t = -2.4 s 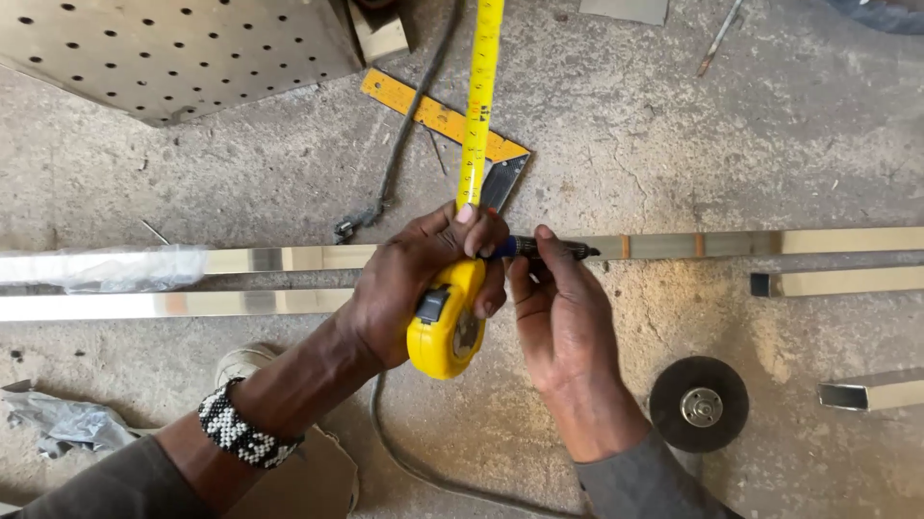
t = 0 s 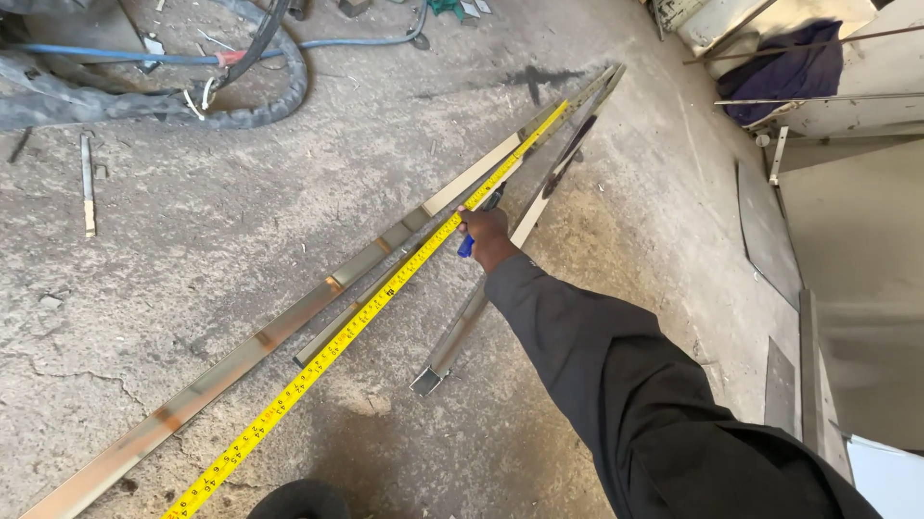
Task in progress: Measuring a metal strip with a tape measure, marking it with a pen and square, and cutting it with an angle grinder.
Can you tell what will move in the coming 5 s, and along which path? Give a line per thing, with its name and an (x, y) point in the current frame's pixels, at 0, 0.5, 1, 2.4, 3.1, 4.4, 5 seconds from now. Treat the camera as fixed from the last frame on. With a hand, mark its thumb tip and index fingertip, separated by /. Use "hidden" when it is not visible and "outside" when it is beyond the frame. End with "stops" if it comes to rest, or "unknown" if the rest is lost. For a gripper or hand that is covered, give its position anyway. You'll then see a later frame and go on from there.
yellow tape measure: (387, 293) (383, 290) (296, 367) outside outside outside outside
marker pen with blue cap: (481, 221) (476, 219) (478, 227) outside outside outside outside
right hand: (464, 208)/(474, 214) (457, 208)/(470, 213) (456, 203)/(456, 198) outside outside outside outside

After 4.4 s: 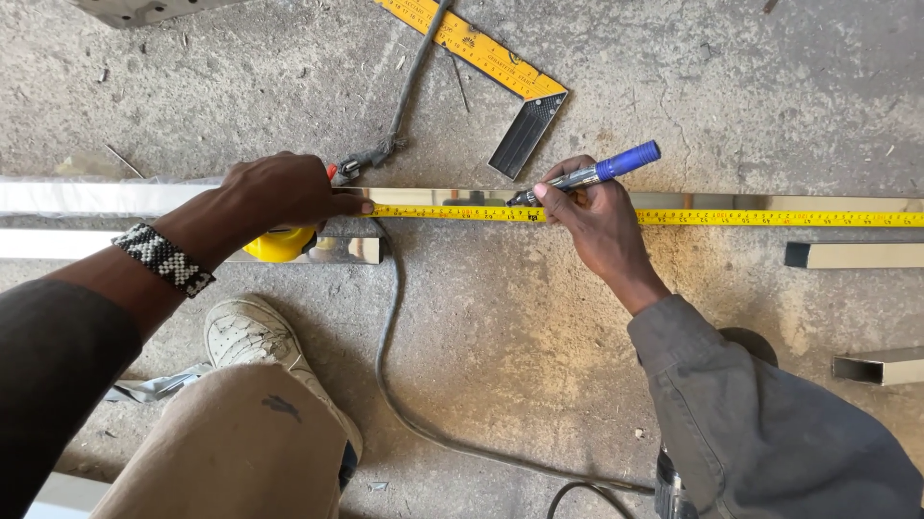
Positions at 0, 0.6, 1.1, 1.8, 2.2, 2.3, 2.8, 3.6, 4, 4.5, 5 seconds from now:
yellow tape measure: (280, 242) (281, 244) (279, 241) (278, 240) (430, 289) (434, 295) (257, 268) (195, 280) (227, 266) (223, 265) (336, 240)
marker pen with blue cap: (585, 176) (586, 176) (659, 188) (848, 234) (659, 279) (652, 251) (813, 172) (757, 148) (732, 138) (738, 20) (402, 145)
left hand: (372, 205)/(319, 229) (374, 207)/(317, 230) (372, 207)/(321, 232) (383, 204)/(333, 249) (532, 268)/(516, 272) (528, 269)/(526, 264) (358, 243)/(358, 247) (286, 265)/(286, 274) (316, 248)/(337, 219) (297, 235)/(296, 244) (395, 194)/(385, 139)
right hand: (539, 190)/(546, 185) (539, 188)/(548, 183) (616, 178)/(605, 157) (812, 220)/(818, 201) (626, 255)/(638, 224) (598, 230)/(612, 204) (730, 166)/(736, 147) (906, 100)/outside (686, 120)/(685, 114) (712, 18)/outside (365, 128)/(366, 93)

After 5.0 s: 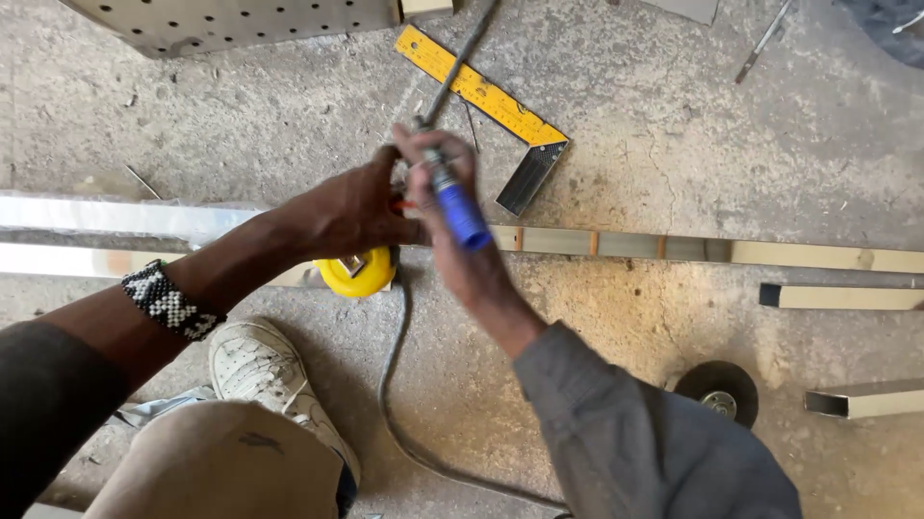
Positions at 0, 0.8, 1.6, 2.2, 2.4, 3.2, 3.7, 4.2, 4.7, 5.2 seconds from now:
yellow tape measure: (357, 268) (239, 183) stops
marker pen with blue cap: (446, 187) (545, 227) (629, 263) (639, 256) (628, 254) (585, 272) (575, 270) (584, 290) (605, 243) (602, 260)
yellow try square with black handle: (494, 101) (495, 158) (498, 218) (497, 196) (507, 195) (500, 198) (502, 195) (501, 197) (484, 195) (480, 195)
long shiny metal tube with plastic wrap: (505, 239) (505, 239) (505, 239) (505, 239) (505, 239) (505, 239) (505, 239) (505, 239) (533, 252) (532, 277)
left hand: (426, 229)/(414, 177) (505, 231)/(480, 201) (434, 302)/(491, 281) (448, 274)/(502, 252) (444, 273)/(501, 255) (443, 276)/(495, 258) (444, 280)/(496, 261) (444, 280)/(496, 260) (432, 279)/(473, 254) (443, 297)/(457, 264)
right hand: (419, 172)/(414, 141) (518, 233)/(565, 211) (614, 243)/(631, 234) (623, 236)/(616, 213) (609, 238)/(601, 223) (561, 266)/(561, 240) (555, 269)/(551, 244) (556, 294)/(550, 270) (589, 266)/(584, 237) (583, 280)/(588, 269)

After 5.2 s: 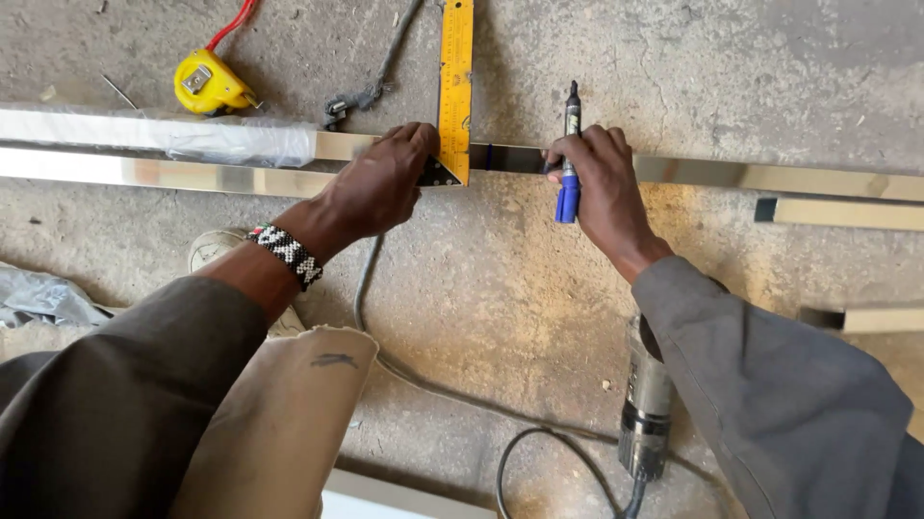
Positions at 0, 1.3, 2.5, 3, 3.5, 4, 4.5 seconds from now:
marker pen with blue cap: (570, 153) (614, 86) (523, 108) (520, 108) (523, 107) (526, 105) (552, 90)
yellow try square with black handle: (455, 98) (556, 142) (581, 114) (580, 113) (583, 111) (584, 110) (551, 145)
long shiny metal tube with plastic wrap: (487, 157) (451, 166) stops
left hand: (414, 201)/(425, 164) (523, 190)/(514, 192) stops
right hand: (551, 176)/(554, 162) (588, 86)/(572, 68) (486, 130)/(503, 139) (485, 133)/(498, 139) (486, 131)/(501, 136) (489, 128)/(503, 133) (513, 111)/(529, 120)

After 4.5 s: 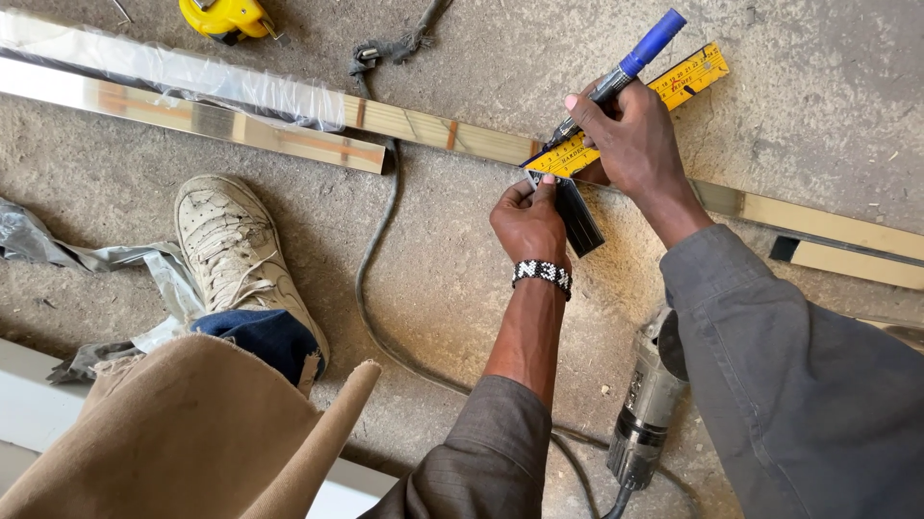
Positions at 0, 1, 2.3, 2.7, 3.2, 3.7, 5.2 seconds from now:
marker pen with blue cap: (615, 79) (670, 161) (666, 159) (713, 151) (738, 132) (766, 128) (693, 161)
yellow try square with black handle: (592, 140) (556, 101) (506, 59) (545, 68) (579, 92) (581, 86) (585, 87)
long shiny metal tube with plastic wrap: (505, 147) (545, 157) (552, 141) (566, 133) (593, 138) stops
left hand: (552, 178)/(541, 182) (487, 154)/(486, 149) (476, 164)/(482, 93) (488, 145)/(523, 126) (505, 175)/(573, 134) (514, 180)/(573, 142) (527, 182)/(578, 143)
right hand: (569, 96)/(581, 109) (672, 198)/(653, 171) (676, 179)/(658, 178) (682, 183)/(696, 160) (686, 131)/(724, 119) (745, 106)/(694, 108) (661, 152)/(650, 135)

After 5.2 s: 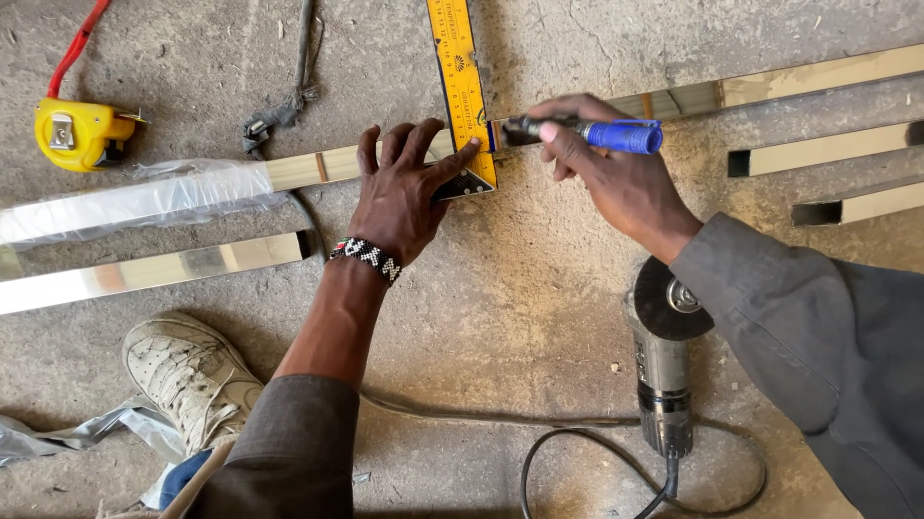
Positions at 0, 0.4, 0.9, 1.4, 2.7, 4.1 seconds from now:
marker pen with blue cap: (585, 133) (585, 109) (568, 145) (579, 132) (541, 131) (576, 131)
yellow try square with black handle: (462, 89) (449, 87) (446, 92) (401, 141) (396, 134) (390, 135)
long shiny metal tube with plastic wrap: (494, 136) (489, 137) (492, 162) (497, 168) (480, 174) (480, 174)
left hand: (449, 202)/(479, 147) (432, 204)/(460, 145) (396, 208)/(448, 166) (469, 231)/(460, 186) (469, 212)/(451, 182) (469, 216)/(444, 187)
right hand: (547, 137)/(534, 121) (568, 138)/(557, 107) (596, 147)/(565, 152) (553, 164)/(556, 134) (508, 149)/(494, 138) (551, 151)/(535, 118)

